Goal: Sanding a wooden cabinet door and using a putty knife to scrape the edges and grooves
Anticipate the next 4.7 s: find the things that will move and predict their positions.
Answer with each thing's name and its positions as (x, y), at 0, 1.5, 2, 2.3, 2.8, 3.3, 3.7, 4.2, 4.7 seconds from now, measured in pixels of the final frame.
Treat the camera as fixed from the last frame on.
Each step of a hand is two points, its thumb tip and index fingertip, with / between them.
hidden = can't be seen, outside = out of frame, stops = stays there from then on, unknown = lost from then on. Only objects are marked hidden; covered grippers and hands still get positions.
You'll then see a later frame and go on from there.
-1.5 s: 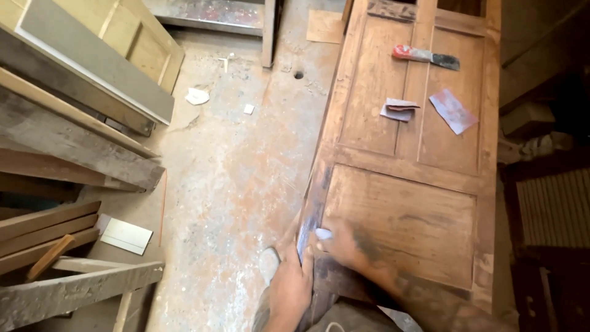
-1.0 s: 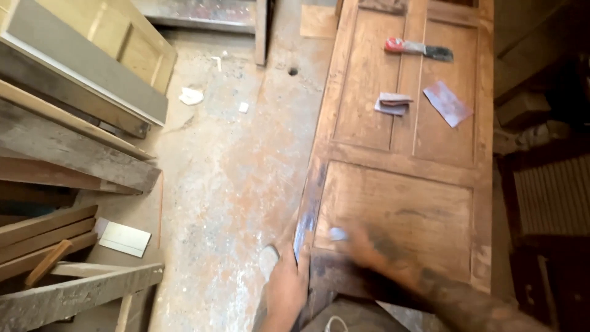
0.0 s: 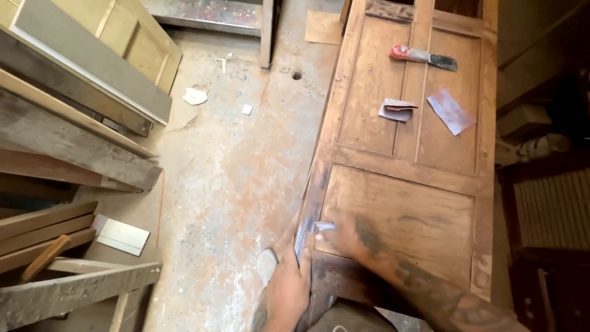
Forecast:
folded pale sandpaper piece: (324, 227) (361, 244) (364, 239) (337, 217) (364, 239) (355, 228) (353, 231) (330, 216) (337, 222)
left hand: (306, 250)/(298, 249) (305, 248)/(299, 240) (306, 248)/(295, 234) (307, 244)/(294, 225) (308, 249)/(298, 249) (307, 250)/(298, 245) (310, 251)/(296, 238) (306, 249)/(294, 241) (309, 250)/(299, 240)
right hand: (325, 234)/(330, 230) (357, 250)/(362, 243) (354, 246)/(359, 230) (333, 228)/(340, 218) (352, 240)/(354, 229) (353, 233)/(356, 225) (349, 237)/(353, 229) (327, 224)/(337, 216) (333, 231)/(344, 220)

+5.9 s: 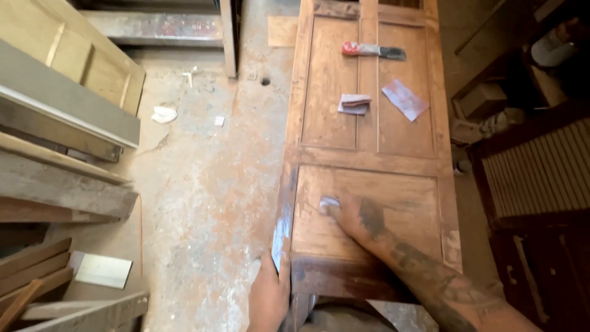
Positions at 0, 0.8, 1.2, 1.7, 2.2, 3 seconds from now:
folded pale sandpaper piece: (329, 204) (337, 202) (340, 200) (331, 205) (344, 237) (319, 196)
left hand: (285, 253)/(276, 252) (287, 255)/(279, 245) (285, 255)/(279, 250) (283, 255)/(274, 245) (282, 251)/(273, 244) (282, 247)/(274, 238)
right hand: (327, 208)/(329, 201) (334, 210)/(345, 208) (336, 208)/(348, 206) (325, 211)/(340, 209) (335, 232)/(351, 232) (313, 199)/(325, 201)

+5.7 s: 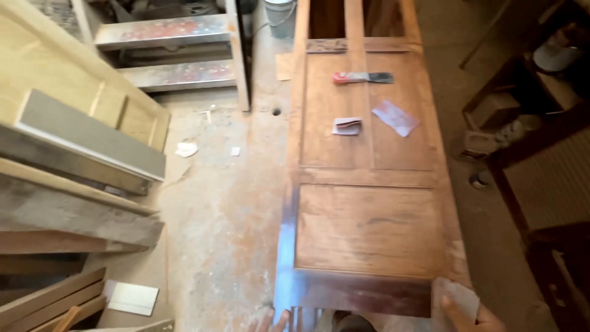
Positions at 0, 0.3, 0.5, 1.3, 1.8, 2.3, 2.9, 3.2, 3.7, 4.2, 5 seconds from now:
folded pale sandpaper piece: (455, 302) (340, 320) outside (275, 265) (291, 169) (287, 180) (288, 223) (294, 194) (290, 182) (294, 178) (292, 202)
right hand: (445, 294)/(443, 286) outside outside/(284, 324) outside (316, 314)/outside (317, 318)/outside (323, 326)/outside outside outside outside outside

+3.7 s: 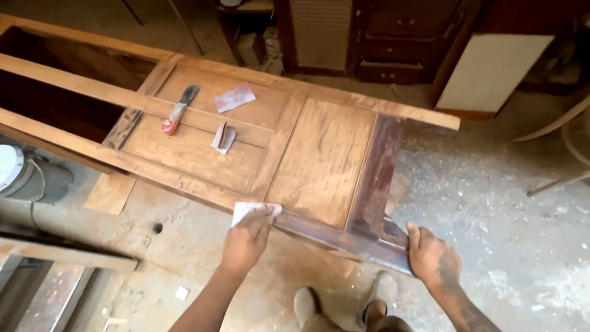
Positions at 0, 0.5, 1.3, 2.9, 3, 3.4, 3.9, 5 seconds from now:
folded pale sandpaper piece: (254, 213) (252, 207) (276, 217) (327, 238) (359, 252) (360, 248) (362, 253) (271, 216)
left hand: (269, 221)/(271, 217) (268, 214)/(270, 206) (289, 237)/(294, 214) (340, 258)/(344, 248) (382, 274)/(385, 270) (364, 274)/(374, 263) (367, 278)/(377, 270) (295, 230)/(299, 217)
right hand: (409, 227)/(418, 245) (416, 223)/(417, 247) (418, 225)/(418, 244) (416, 224)/(415, 247) (417, 226)/(416, 247) (416, 225)/(412, 246) (419, 225)/(410, 242) (423, 222)/(414, 243)

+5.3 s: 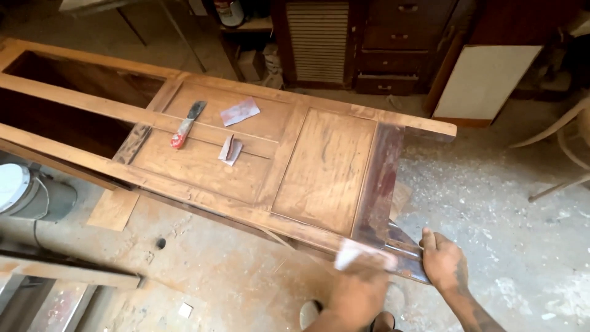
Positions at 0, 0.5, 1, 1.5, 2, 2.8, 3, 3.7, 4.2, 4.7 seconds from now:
folded pale sandpaper piece: (364, 256) (118, 268) (239, 266) (370, 263) (359, 262) (255, 224) (326, 246) (269, 230) (292, 237) (317, 242)
left hand: (373, 278)/(377, 267) (124, 270)/(123, 263) unknown
right hand: (428, 234)/(421, 253) (355, 280)/(368, 236) (226, 324)/(208, 293) (372, 262)/(378, 252) (343, 266)/(349, 250) (248, 219)/(252, 209) (314, 248)/(317, 228) (265, 238)/(273, 219) (294, 250)/(284, 225) (304, 237)/(305, 232)

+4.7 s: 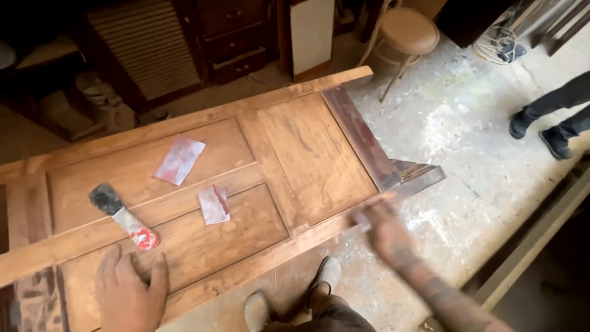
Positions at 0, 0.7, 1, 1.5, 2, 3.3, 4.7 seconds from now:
folded pale sandpaper piece: (368, 215) (341, 230) (384, 204) (374, 204) (357, 219) (401, 194) (386, 217)
right hand: (355, 220)/(347, 218) (333, 227)/(329, 228) (372, 214)/(359, 203) (364, 219)/(358, 205) (343, 219)/(337, 212) (388, 199)/(383, 204) (379, 222)/(370, 211)

